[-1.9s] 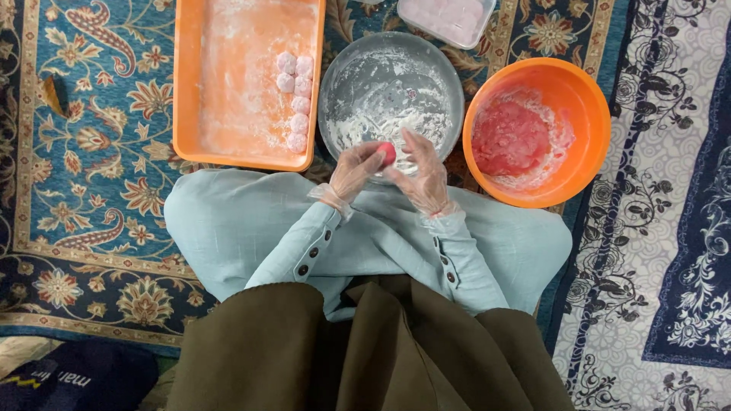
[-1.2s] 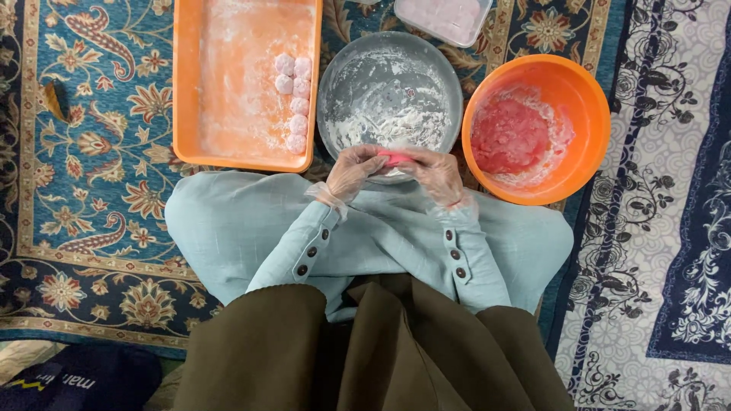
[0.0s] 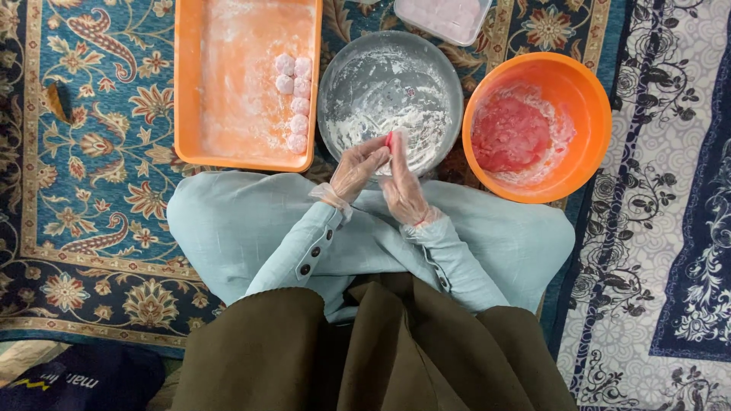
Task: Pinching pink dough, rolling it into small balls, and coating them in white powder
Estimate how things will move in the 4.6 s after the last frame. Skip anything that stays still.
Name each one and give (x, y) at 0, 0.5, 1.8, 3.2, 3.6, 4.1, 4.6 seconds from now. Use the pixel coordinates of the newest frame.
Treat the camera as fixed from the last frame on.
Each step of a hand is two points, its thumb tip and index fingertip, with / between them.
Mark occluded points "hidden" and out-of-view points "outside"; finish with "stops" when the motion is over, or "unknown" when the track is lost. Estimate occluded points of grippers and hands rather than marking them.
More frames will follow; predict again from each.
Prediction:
pink dough ball: (389, 140) (391, 156) (404, 146) (395, 157) (400, 153) (402, 147) (391, 153)
left hand: (390, 149)/(393, 134) (395, 157)/(397, 146) (385, 149)/(387, 142) (389, 156)/(390, 150) (388, 154)/(387, 147) (391, 152)/(397, 141) (391, 155)/(389, 140)
right hand: (389, 177)/(399, 134) (383, 169)/(390, 136) (419, 147)/(423, 134) (395, 161)/(396, 146) (412, 153)/(414, 139) (405, 157)/(411, 126) (388, 164)/(406, 123)

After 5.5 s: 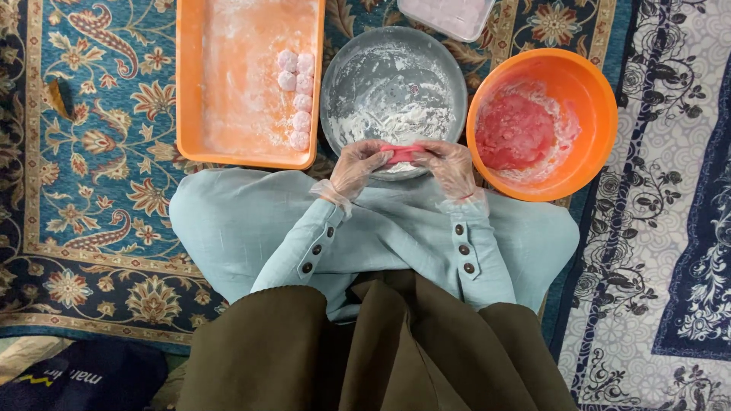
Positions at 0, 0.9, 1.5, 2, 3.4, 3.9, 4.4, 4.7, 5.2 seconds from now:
pink dough ball: (402, 153) (397, 139) (394, 154) (394, 156) (382, 137) (396, 146) (392, 147) (390, 148) hidden
left hand: (390, 154)/(390, 146) (392, 144)/(397, 133) (399, 156)/(399, 148) (396, 156)/(396, 149) (390, 145)/(390, 136) (384, 143)/(396, 136) (390, 157)/(406, 153) (366, 134)/(395, 124) (379, 146)/(403, 135)
right hand: (417, 156)/(418, 142) (392, 174)/(406, 123) (382, 170)/(396, 131) (402, 160)/(402, 150) (384, 176)/(391, 135) (394, 157)/(394, 134) (380, 160)/(391, 123) (378, 168)/(394, 132) (377, 163)/(391, 124)

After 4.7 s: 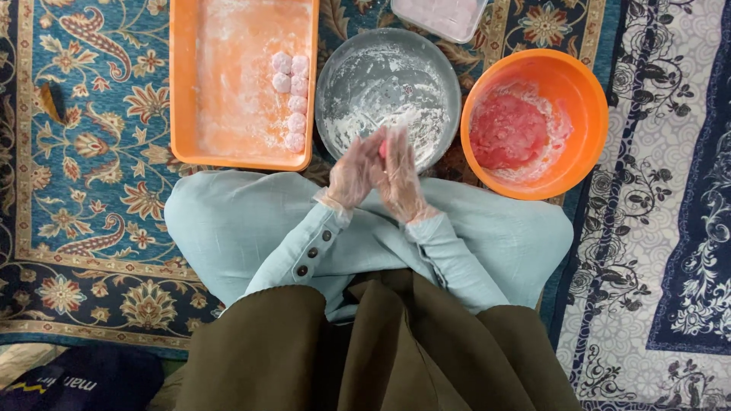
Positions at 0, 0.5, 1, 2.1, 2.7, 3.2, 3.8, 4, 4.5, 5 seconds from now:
pink dough ball: (384, 148) hidden hidden (371, 150) (384, 148) (364, 151) (398, 143) (391, 138) (389, 138) (385, 141)
left hand: (360, 135)/(389, 124) (373, 146)/(397, 136) (353, 133)/(378, 118) (350, 127)/(378, 118) (370, 137)/(393, 132) (338, 128)/(367, 115) (335, 118)/(344, 107) (330, 117)/(334, 105) stops
right hand: (373, 169)/(388, 133) (371, 164)/(385, 125) (348, 197)/(362, 152) (371, 176)/(385, 138) (374, 164)/(390, 127) (370, 175)/(381, 142) (399, 140)/(402, 130) (398, 145)/(399, 126) (392, 151)/(390, 136) (363, 156)/(363, 150)

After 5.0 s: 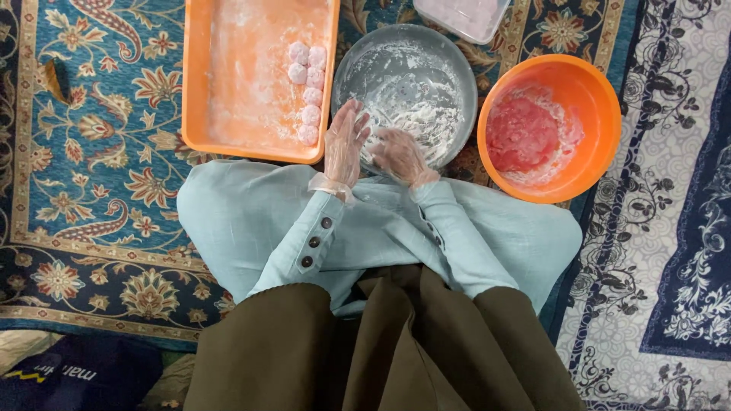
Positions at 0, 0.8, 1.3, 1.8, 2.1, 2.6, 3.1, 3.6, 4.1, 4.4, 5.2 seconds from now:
pink dough ball: (400, 139) (394, 143) (417, 133) (418, 133) (403, 140) (405, 141) (408, 139) (408, 142) (409, 146) (372, 130) (289, 93)
left hand: (352, 112)/(353, 101) (354, 113)/(355, 103) (355, 114)/(357, 104) (355, 115)/(357, 103) (355, 115)/(357, 103) (356, 115)/(358, 103) (358, 115)/(359, 103) (360, 115)/(361, 104) (415, 148)/(406, 128) (412, 148)/(407, 145) (294, 95)/(290, 91)
right hand: (376, 154)/(377, 147) (408, 132)/(409, 120) (426, 126)/(421, 121) (415, 130)/(416, 125) (403, 138)/(401, 134) (400, 138)/(401, 137) (407, 142)/(411, 133) (397, 144)/(403, 122) (438, 155)/(438, 143) (433, 150)/(431, 138) (431, 154)/(429, 142)

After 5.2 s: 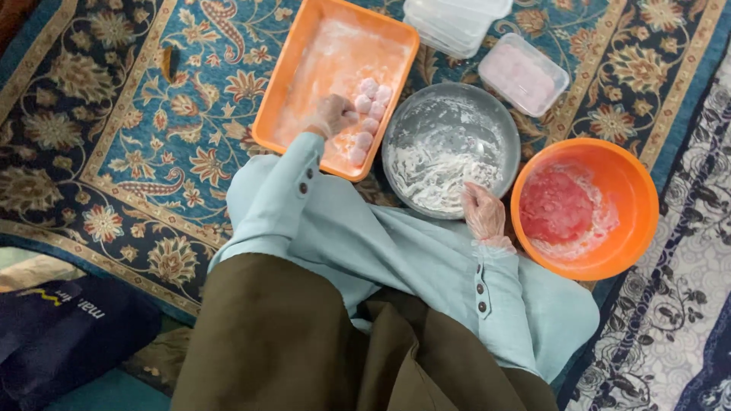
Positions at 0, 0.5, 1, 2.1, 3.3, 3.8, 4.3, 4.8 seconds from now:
piece of pink dough: hidden hidden hidden hidden hidden (567, 212) (579, 217) (608, 212)
left hand: (356, 118)/(353, 114) (351, 104)/(352, 110) (355, 110)/(349, 113) (359, 119)/(354, 109) (551, 239)/(577, 203) (549, 230)/(563, 197) (553, 219)/(558, 211) (568, 222)/(562, 212)
right hand: (465, 194)/(466, 183) (458, 192)/(460, 182) (455, 190)/(458, 180) (596, 198)/(608, 186) (544, 213)/(546, 204) (557, 218)/(565, 209) (572, 213)/(585, 212) (605, 211)/(617, 209)

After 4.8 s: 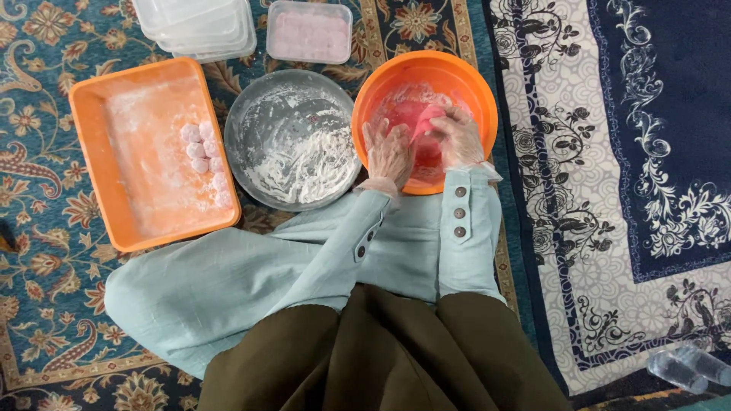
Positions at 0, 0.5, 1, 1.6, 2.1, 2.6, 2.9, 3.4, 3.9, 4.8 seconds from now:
piece of pink dough: (429, 119) (417, 125) (329, 159) (287, 191) (287, 187) (286, 184) (289, 185) (304, 176) (284, 174) (279, 186)
left hand: (415, 145)/(407, 139) (410, 143)/(400, 121) (337, 164)/(331, 150) (288, 193)/(289, 178) (301, 205)/(305, 200) (289, 186)/(293, 175) (290, 184)/(292, 180) (286, 179)/(286, 174) (276, 179)/(286, 168) (298, 185)/(290, 180)
right hand: (426, 120)/(435, 111) (426, 122)/(427, 117) (330, 173)/(328, 151) (283, 205)/(274, 177) (284, 194)/(278, 189) (288, 193)/(282, 179) (295, 186)/(286, 182) (321, 166)/(324, 157) (299, 193)/(294, 163) (287, 188)/(281, 184)

